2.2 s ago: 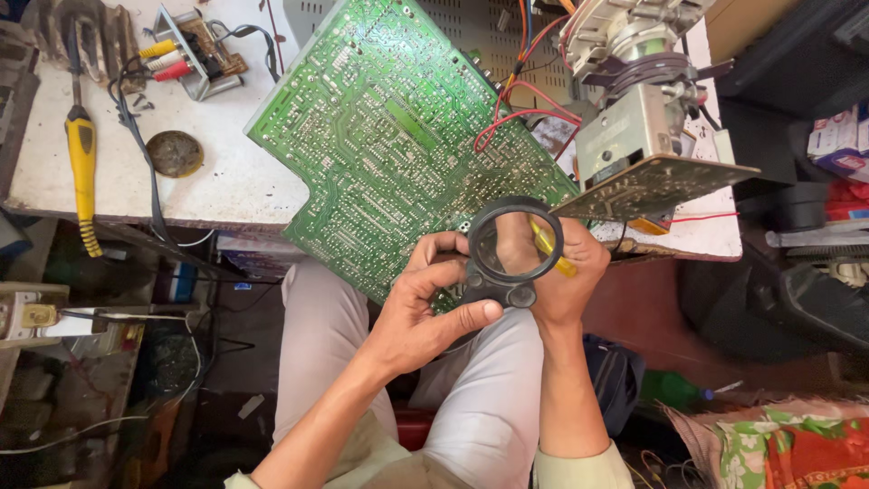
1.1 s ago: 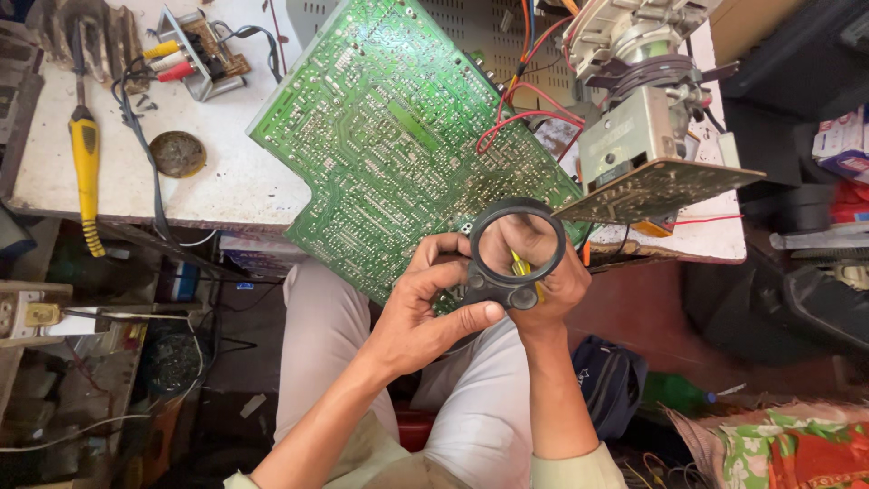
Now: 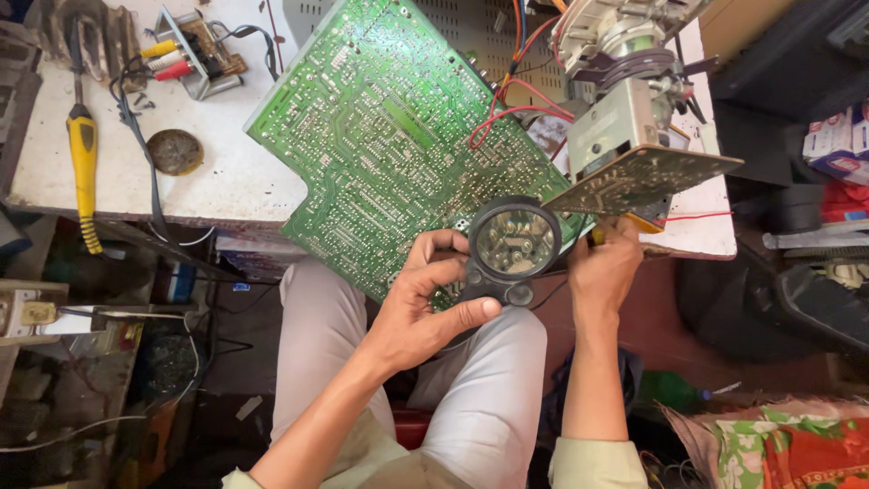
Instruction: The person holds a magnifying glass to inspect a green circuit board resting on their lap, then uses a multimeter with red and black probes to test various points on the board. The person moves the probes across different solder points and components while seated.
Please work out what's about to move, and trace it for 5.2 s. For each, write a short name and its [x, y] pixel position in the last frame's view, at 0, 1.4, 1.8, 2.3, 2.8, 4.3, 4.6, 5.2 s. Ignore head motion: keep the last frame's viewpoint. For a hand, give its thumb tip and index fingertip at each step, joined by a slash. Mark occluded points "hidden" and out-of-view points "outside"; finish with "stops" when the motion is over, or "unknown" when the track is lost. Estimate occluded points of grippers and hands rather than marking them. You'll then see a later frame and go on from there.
black magnifying glass: [512, 251] [506, 251] [507, 249] [504, 249] [503, 255] [487, 265] stops
small yellow screwdriver: [597, 236] [617, 266] [671, 282] [612, 246] [669, 292] [530, 289] [497, 278] [487, 282]
orange brush: hidden [554, 200] [652, 222] [614, 236] [578, 250] stops
left hand: [494, 316]/[487, 286] [488, 316]/[473, 291] [488, 314]/[470, 295] [487, 315]/[471, 291] [487, 322]/[475, 293] [471, 330]/[470, 294] stops
right hand: [583, 236]/[589, 227] [558, 247]/[564, 256] [647, 240]/[653, 253] [610, 235]/[604, 234] [654, 289]/[669, 272] [499, 248]/[508, 248] [467, 247]/[484, 235] [465, 246]/[474, 236]

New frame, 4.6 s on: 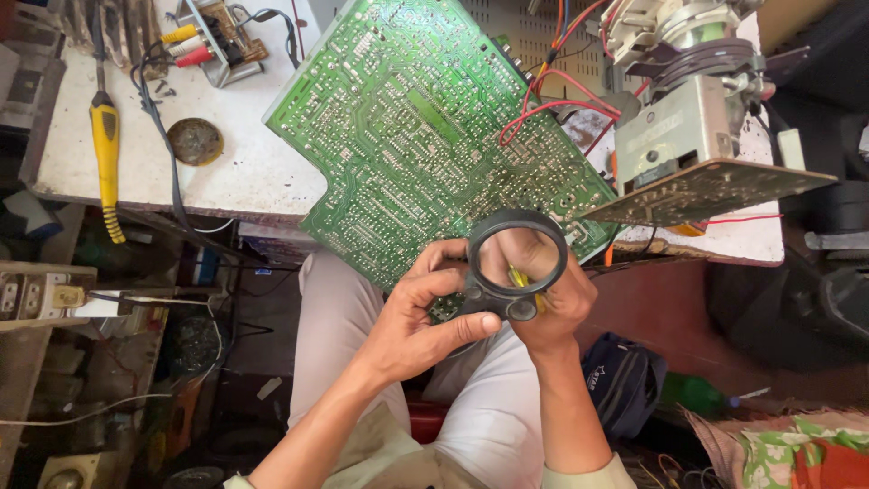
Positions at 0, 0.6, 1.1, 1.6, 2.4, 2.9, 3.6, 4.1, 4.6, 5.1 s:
black magnifying glass: [513, 264] [516, 264] [517, 264] [525, 250] stops
small yellow screwdriver: [520, 278] [510, 282] [517, 279] [561, 265] [582, 201] stops
left hand: [495, 331]/[490, 299] [496, 332]/[493, 298] [496, 331]/[493, 297] [507, 317]/[497, 287] stops
right hand: [490, 244]/[509, 233] [488, 243]/[498, 234] [492, 239]/[507, 229] [534, 233]/[548, 220] [527, 203]/[538, 188] [529, 198]/[534, 186] [533, 197]/[543, 184] [530, 200]/[538, 190] stops

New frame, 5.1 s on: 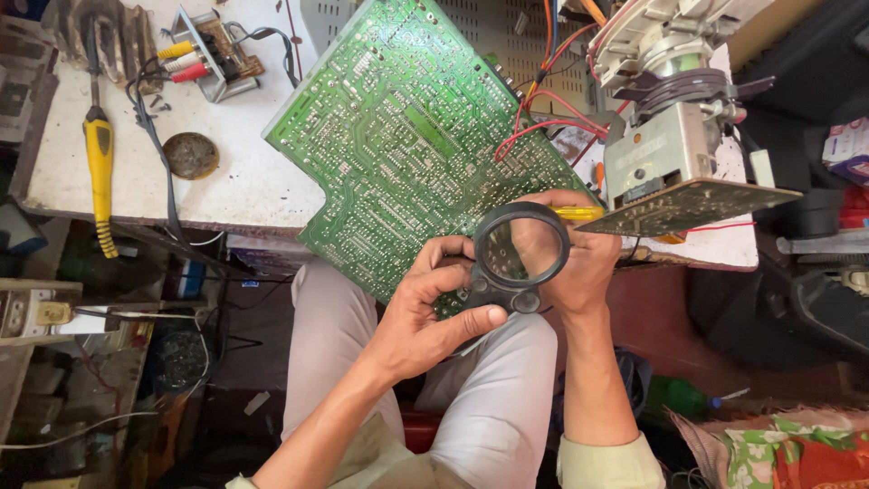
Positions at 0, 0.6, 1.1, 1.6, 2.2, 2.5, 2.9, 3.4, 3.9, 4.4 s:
right hand: [518, 215]/[531, 202] [519, 214]/[533, 204] [520, 216]/[537, 202] [525, 217]/[546, 193] [526, 215]/[548, 192] [528, 215]/[551, 192] [525, 217]/[546, 196] [523, 220]/[545, 197] [530, 215]/[550, 198] [526, 220]/[538, 222]

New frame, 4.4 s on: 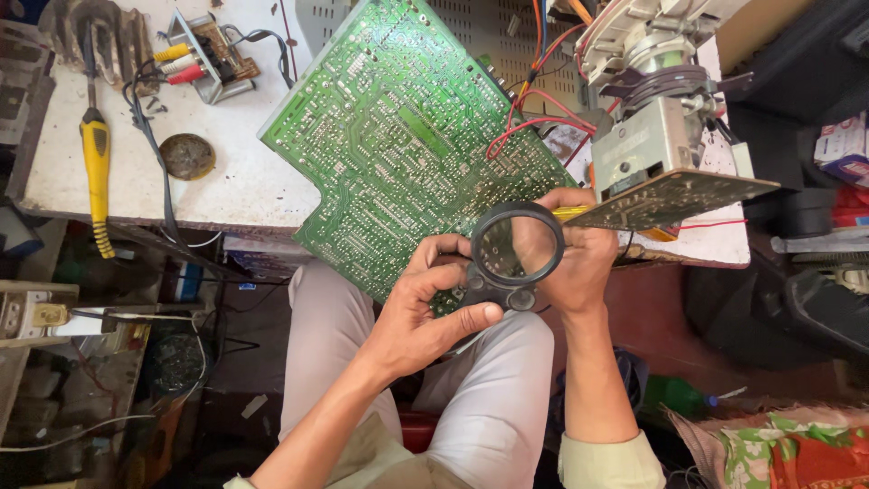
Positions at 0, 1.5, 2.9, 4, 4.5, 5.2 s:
small yellow screwdriver: [568, 213] [570, 254] [560, 265] [563, 208] [563, 207] [560, 200]
right hand: [521, 219]/[533, 221] [520, 220]/[542, 230] [514, 224]/[536, 237] [533, 217]/[537, 203] [522, 207]/[540, 199] [519, 208]/[523, 203]

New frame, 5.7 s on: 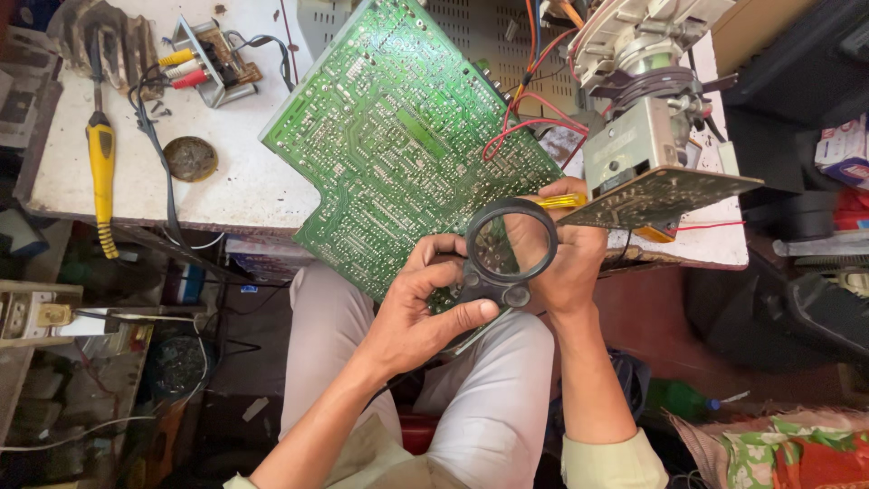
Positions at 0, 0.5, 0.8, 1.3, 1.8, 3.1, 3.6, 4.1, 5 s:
right hand: [510, 213]/[519, 206] [509, 210]/[516, 204] [512, 209]/[518, 202] [511, 208]/[539, 193] [509, 212]/[530, 202] [518, 212]/[539, 197] [524, 211]/[547, 196] [523, 215]/[551, 196] [530, 226]/[550, 209]

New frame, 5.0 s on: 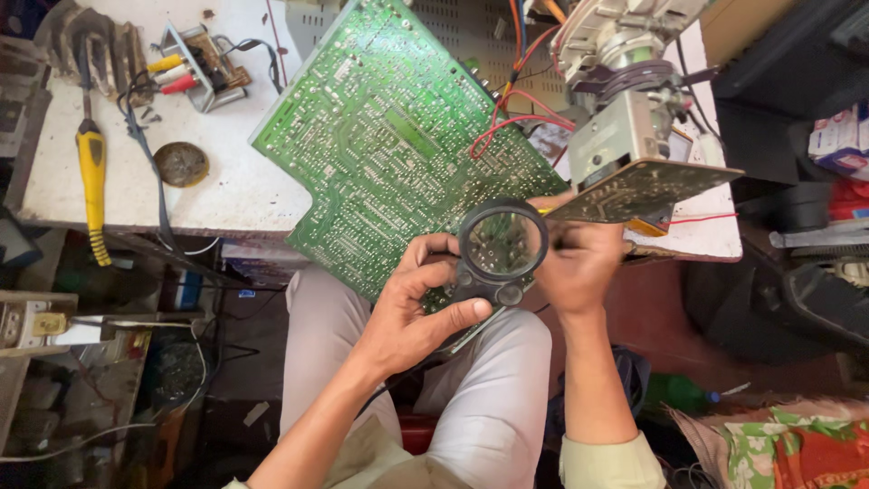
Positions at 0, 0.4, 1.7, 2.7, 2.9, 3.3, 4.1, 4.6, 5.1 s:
black magnifying glass: [501, 251] [500, 250] [500, 248] [500, 250] [501, 252] [501, 253] [488, 254] stops
small yellow screwdriver: [546, 211] [601, 242] [562, 272] [569, 271] [540, 288] [550, 292] [565, 289] [521, 288] [660, 274]
orange brush: hidden hidden [511, 193] [526, 194] [502, 242] [507, 244] [518, 206] [475, 245] [653, 227]
right hand: [525, 224]/[544, 207] [598, 239]/[601, 224] [531, 251]/[542, 242] [543, 242]/[550, 240] [519, 273]/[523, 265] [521, 273]/[528, 271] [532, 253]/[540, 247] [496, 266]/[495, 253] [629, 229]/[626, 239]

